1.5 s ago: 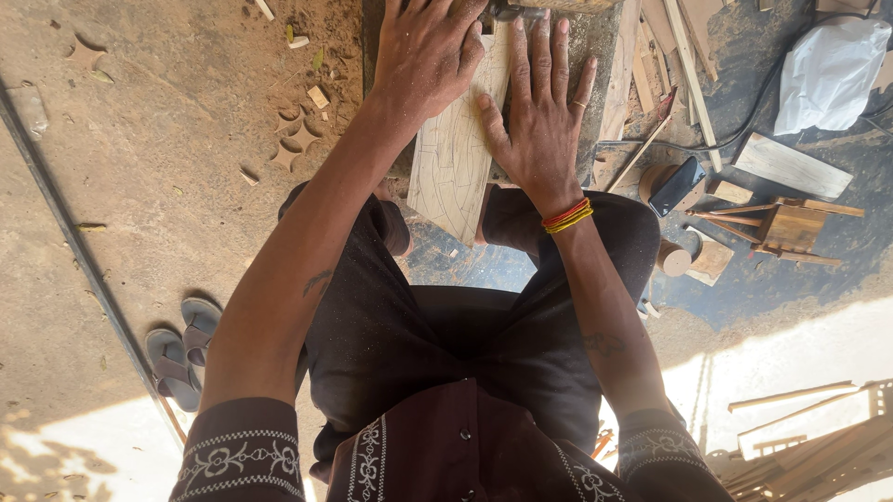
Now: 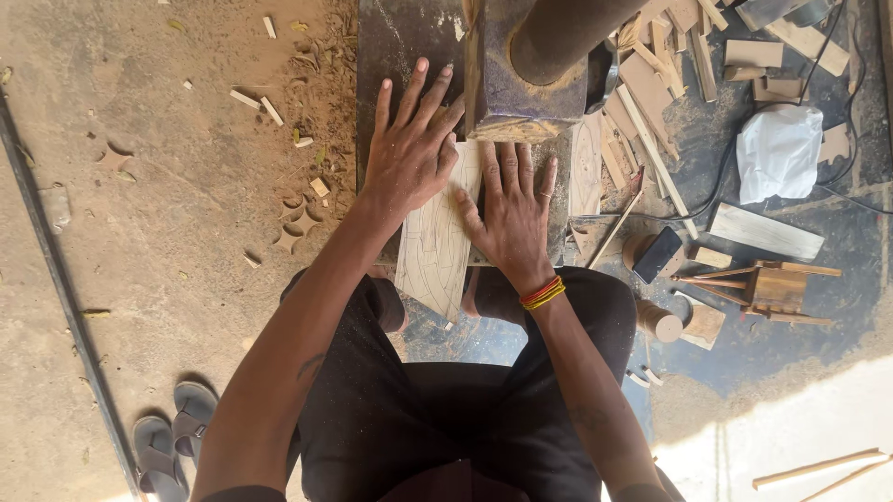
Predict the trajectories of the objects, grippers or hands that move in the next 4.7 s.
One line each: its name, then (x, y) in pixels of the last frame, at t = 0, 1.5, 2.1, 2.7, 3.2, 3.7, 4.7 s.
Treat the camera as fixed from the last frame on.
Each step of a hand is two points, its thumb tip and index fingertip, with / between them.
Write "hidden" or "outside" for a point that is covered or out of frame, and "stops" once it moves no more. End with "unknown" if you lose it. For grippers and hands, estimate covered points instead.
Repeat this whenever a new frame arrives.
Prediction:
pale wooden board with drawn pattern: (440, 209) (434, 208) (431, 203) (438, 180) stops
left hand: (450, 141)/(462, 100) (449, 130)/(469, 89) (448, 124)/(461, 77) (464, 190)/(432, 122) (464, 182)/(432, 119) stops
right hand: (458, 191)/(491, 141) (455, 184)/(490, 138) (454, 181)/(491, 134) (484, 160)/(495, 125) (518, 83)/(524, 69) (492, 89)/(515, 61) (495, 90)/(519, 63)

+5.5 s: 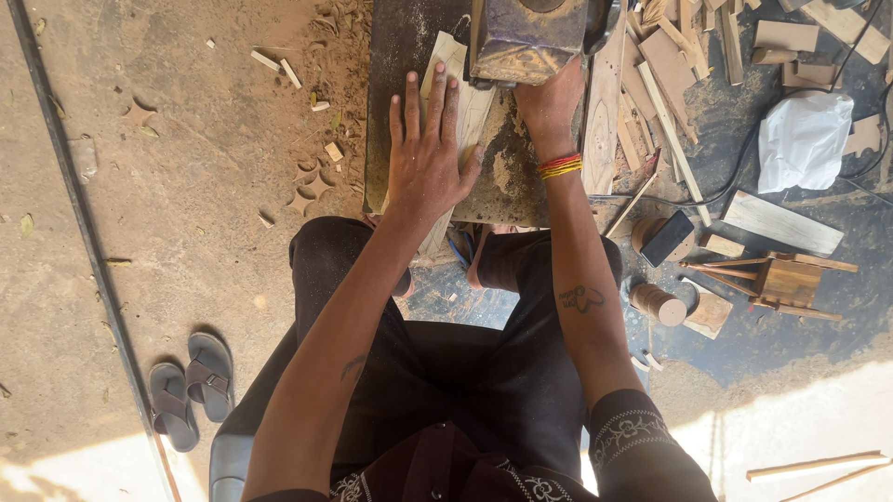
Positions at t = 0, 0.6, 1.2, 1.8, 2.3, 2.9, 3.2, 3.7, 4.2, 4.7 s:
pale wooden board with drawn pattern: (441, 138) (434, 138) (427, 131) (423, 127) (420, 122) (418, 102) (416, 94) (414, 82) (413, 69) (417, 64)
left hand: (477, 147)/(450, 81) (482, 135)/(452, 83) (472, 137)/(452, 77) (470, 141)/(451, 80) (466, 137)/(444, 75) (466, 138)/(451, 65) (458, 124)/(455, 57) (472, 119)/(450, 38) (467, 114)/(465, 31) (465, 113)/(475, 33)
right hand: (509, 57)/(531, 30) (506, 62)/(537, 33) (516, 61)/(541, 31) (517, 73)/(537, 43) (525, 70)/(538, 53) (536, 81)/(550, 63) (538, 86)/(551, 94) (527, 88)/(544, 87) (520, 99)/(551, 111) (509, 120)/(543, 95)

